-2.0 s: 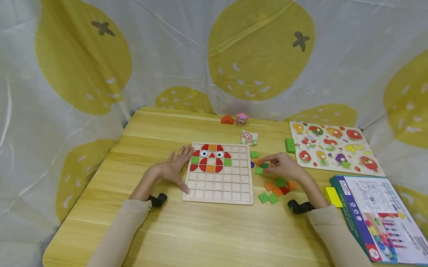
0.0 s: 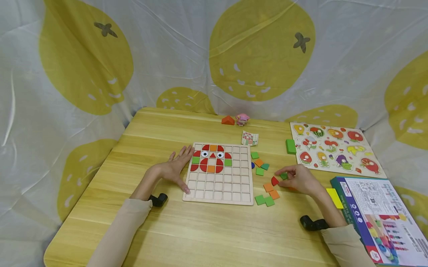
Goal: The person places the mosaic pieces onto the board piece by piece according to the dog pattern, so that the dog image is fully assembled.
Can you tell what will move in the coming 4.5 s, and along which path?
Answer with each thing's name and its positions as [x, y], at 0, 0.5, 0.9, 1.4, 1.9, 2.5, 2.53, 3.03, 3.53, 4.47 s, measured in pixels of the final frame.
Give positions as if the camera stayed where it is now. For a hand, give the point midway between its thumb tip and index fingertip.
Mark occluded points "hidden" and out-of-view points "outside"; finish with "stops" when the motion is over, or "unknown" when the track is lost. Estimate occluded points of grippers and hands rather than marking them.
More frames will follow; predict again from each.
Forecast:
red quarter-circle tile: [275, 181] [273, 180] [274, 177] [252, 173] [229, 170] [227, 173] [227, 173] [228, 172] stops
right hand: [273, 181] [269, 182] [272, 179] [249, 176] [226, 173] [224, 176] [224, 176] [224, 175] [225, 172] [225, 170]

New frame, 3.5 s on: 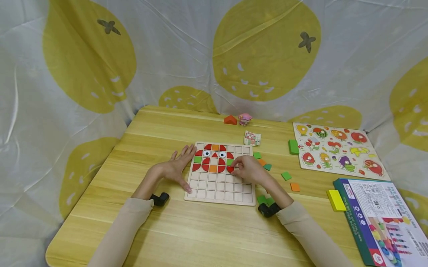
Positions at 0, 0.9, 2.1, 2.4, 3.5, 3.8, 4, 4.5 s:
green square tile: [262, 172] [262, 172] [262, 172] [262, 172] [262, 170] [234, 174] [217, 176] [213, 177]
right hand: [227, 172] [227, 170] [266, 178] [268, 188] [258, 172] [231, 176] [214, 178] [211, 177]

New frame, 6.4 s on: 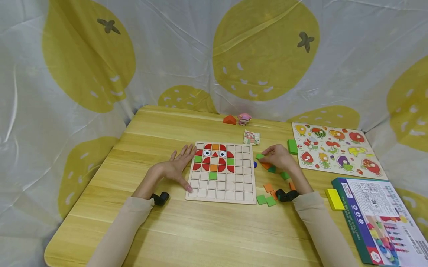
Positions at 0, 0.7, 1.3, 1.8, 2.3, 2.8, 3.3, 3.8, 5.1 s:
green square tile: [259, 156] [217, 180] [213, 185] stops
green square tile: [271, 201] [271, 201] [271, 201] [270, 200] [269, 199] [269, 194] [267, 192] [269, 201] [211, 194]
right hand: [256, 158] [214, 183] [209, 186] [214, 183] [263, 198] [265, 197] [265, 193] [264, 201] [208, 196]

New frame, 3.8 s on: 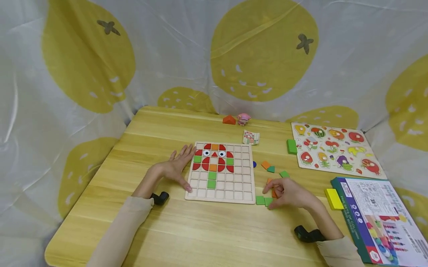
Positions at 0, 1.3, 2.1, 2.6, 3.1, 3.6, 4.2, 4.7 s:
green square tile: [268, 201] [210, 194] stops
right hand: [263, 201] [207, 196] [203, 195] [205, 195] [204, 194] [205, 193] [264, 179] [264, 183]

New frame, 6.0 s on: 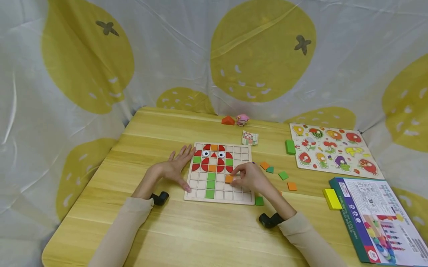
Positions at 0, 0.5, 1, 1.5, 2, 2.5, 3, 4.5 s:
orange square tile: [229, 179] [222, 184] [224, 178] [220, 177] stops
orange square tile: [264, 165] [264, 165] [264, 165] [264, 165] [264, 165] [265, 165] [262, 164] [228, 178]
right hand: [226, 182] [219, 186] [220, 180] [218, 179] [227, 169] [260, 165] [259, 166] [225, 179]

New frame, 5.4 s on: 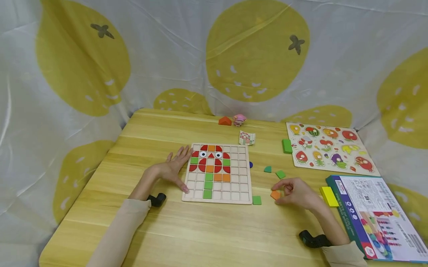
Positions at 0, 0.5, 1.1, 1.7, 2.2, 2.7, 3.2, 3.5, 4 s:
orange square tile: [276, 195] [272, 193] [265, 190] [218, 186] stops
right hand: [270, 197] [268, 194] [263, 192] [216, 189] [213, 187] [240, 177] [285, 185] [283, 188] [278, 187]

